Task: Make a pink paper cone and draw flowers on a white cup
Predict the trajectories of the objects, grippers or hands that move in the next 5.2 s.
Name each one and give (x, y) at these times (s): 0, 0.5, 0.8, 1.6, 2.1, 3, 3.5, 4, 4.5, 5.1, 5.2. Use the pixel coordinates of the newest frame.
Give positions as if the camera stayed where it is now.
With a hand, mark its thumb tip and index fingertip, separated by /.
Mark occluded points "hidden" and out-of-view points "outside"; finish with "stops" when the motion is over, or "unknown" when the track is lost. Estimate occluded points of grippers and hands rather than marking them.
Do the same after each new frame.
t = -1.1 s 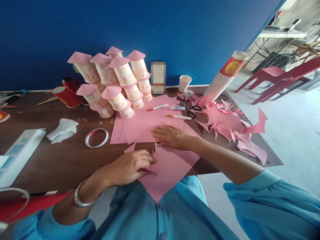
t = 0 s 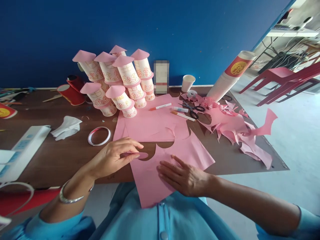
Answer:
pink paper circle: (136, 155) (104, 124) (146, 125) (153, 124) (155, 123) (155, 132) (156, 122) (151, 119) (154, 117) (150, 114) (150, 113)
pink paper sheet with cut-out edge: (167, 168) (185, 121) (172, 135) (169, 137) stops
black-handled scissors: (191, 109) (191, 109) (191, 109) (191, 109) (191, 109) (196, 106) (213, 91) (172, 109) (167, 114) (169, 120) (168, 121)
left hand: (138, 153)/(139, 155) (109, 123)/(110, 119) (149, 124)/(148, 122) (159, 121)/(157, 122) (157, 122)/(155, 124) (145, 124)/(156, 127) (145, 122)/(156, 115) (152, 116)/(146, 109) (152, 116)/(147, 121) (148, 114)/(143, 120) (149, 114)/(143, 120)
right hand: (171, 182)/(160, 176) (185, 137)/(171, 123) (157, 154)/(153, 139) (163, 127)/(164, 125) (161, 122)/(166, 129) (201, 106)/(198, 105) (209, 93)/(204, 90) (171, 123)/(169, 118) (165, 124)/(166, 121) (168, 131)/(166, 126) (167, 132)/(165, 127)

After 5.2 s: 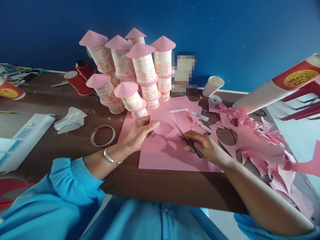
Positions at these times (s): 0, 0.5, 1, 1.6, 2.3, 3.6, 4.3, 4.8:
right hand: (181, 148)/(177, 139) (180, 150)/(177, 142) (179, 152)/(176, 145) (179, 152)/(178, 148) (179, 151)/(177, 148) (179, 152)/(175, 146) stops

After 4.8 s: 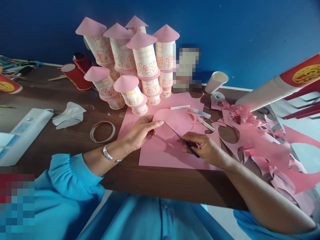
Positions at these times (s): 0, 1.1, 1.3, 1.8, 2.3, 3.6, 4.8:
pink paper circle: (166, 121) (166, 121) (163, 119) (169, 123) (166, 139) (164, 142) (164, 142)
black-handled scissors: (186, 142) (186, 142) (190, 141) (210, 131) (212, 132) (220, 128) (220, 128)
white and blue glue stick: (202, 113) (202, 113) (202, 113) (202, 113) (202, 113) (194, 103) (172, 123)
small clear glue cap: hidden hidden hidden hidden hidden (186, 98) (164, 120)
left hand: (167, 122)/(158, 127) (167, 122)/(157, 127) (165, 119)/(154, 124) (169, 128)/(164, 127) (170, 148)/(163, 144) (174, 124)/(173, 112) (170, 123)/(169, 121)
right hand: (180, 148)/(175, 143) (180, 148)/(177, 143) (188, 146)/(184, 139) (215, 136)/(204, 125) (219, 137)/(206, 126) (196, 112)/(194, 109) (188, 95)/(181, 90)

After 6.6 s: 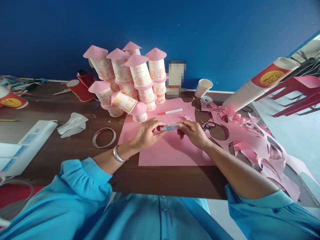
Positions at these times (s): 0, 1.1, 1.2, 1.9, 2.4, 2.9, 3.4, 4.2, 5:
white and blue glue stick: (170, 127) (176, 127) (180, 125) (175, 128) (175, 129) (172, 131) (176, 128) (169, 135) (165, 139)
flower-decorated cup with pink cone roof: (125, 102) (125, 102) (125, 102) (123, 103) (125, 100) (133, 100) stops
left hand: (167, 131)/(166, 128) (166, 134)/(166, 121) (160, 134)/(161, 120) (116, 110)/(124, 93) (122, 100)/(130, 95) (135, 106)/(139, 102) (137, 124)/(144, 115) (156, 151)/(154, 152) (155, 148)/(151, 151)
right hand: (176, 123)/(177, 132) (181, 122)/(180, 130) (184, 118)/(183, 129) (182, 122)/(180, 132) (181, 122)/(181, 132) (179, 124)/(179, 134) (178, 126)/(176, 127) (165, 136)/(169, 137) (160, 144)/(162, 141)

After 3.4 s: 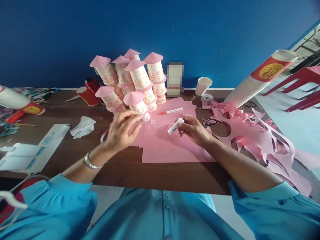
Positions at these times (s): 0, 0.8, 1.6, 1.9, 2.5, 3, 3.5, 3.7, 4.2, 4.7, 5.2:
white and blue glue stick: (175, 126) (169, 133) (165, 137) (166, 138) (169, 138) (167, 138) (172, 135) (171, 137) (172, 135) (173, 133) (170, 138)
left hand: (139, 123)/(145, 115) (158, 149)/(156, 149) (157, 146)/(154, 149) (156, 145)/(154, 148) stops
right hand: (177, 124)/(176, 125) (165, 134)/(170, 134) (161, 141)/(163, 139) (162, 142)/(164, 140) (166, 141)/(168, 139) (163, 139)/(169, 141) (167, 138)/(173, 137) (165, 140)/(172, 139) (165, 138)/(172, 138) (168, 137)/(173, 137) (166, 139)/(171, 139)

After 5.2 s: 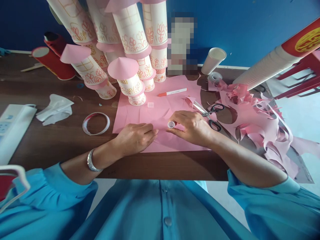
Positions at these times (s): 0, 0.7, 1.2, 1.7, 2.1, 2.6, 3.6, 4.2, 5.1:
pink paper circle: (162, 128) (163, 130) (163, 130) (163, 130) (163, 130) (163, 130) (163, 125) (164, 120) (164, 121)
pink paper sheet with cut-out edge: (178, 133) (178, 133) (178, 133) (178, 133) (178, 133) (178, 133) (178, 133) (179, 136) (175, 138)
white and blue glue stick: (171, 125) (177, 113) (172, 117) (173, 120) (170, 116) (172, 114) (183, 104) (187, 107) (185, 105)
left hand: (156, 134)/(153, 135) (179, 120)/(173, 109) (177, 123)/(174, 115) (177, 125)/(174, 118) (175, 122)/(169, 116) (175, 118)/(166, 114) (157, 129)/(162, 118) (156, 124)/(160, 115) (164, 119)/(158, 111)
right hand: (166, 127)/(173, 127) (185, 115)/(180, 109) (179, 109)/(180, 129) (179, 107)/(184, 130) (181, 112)/(178, 123) (179, 122)/(183, 113) (185, 106)/(185, 102) (193, 104)/(186, 99) (170, 126)/(177, 125)

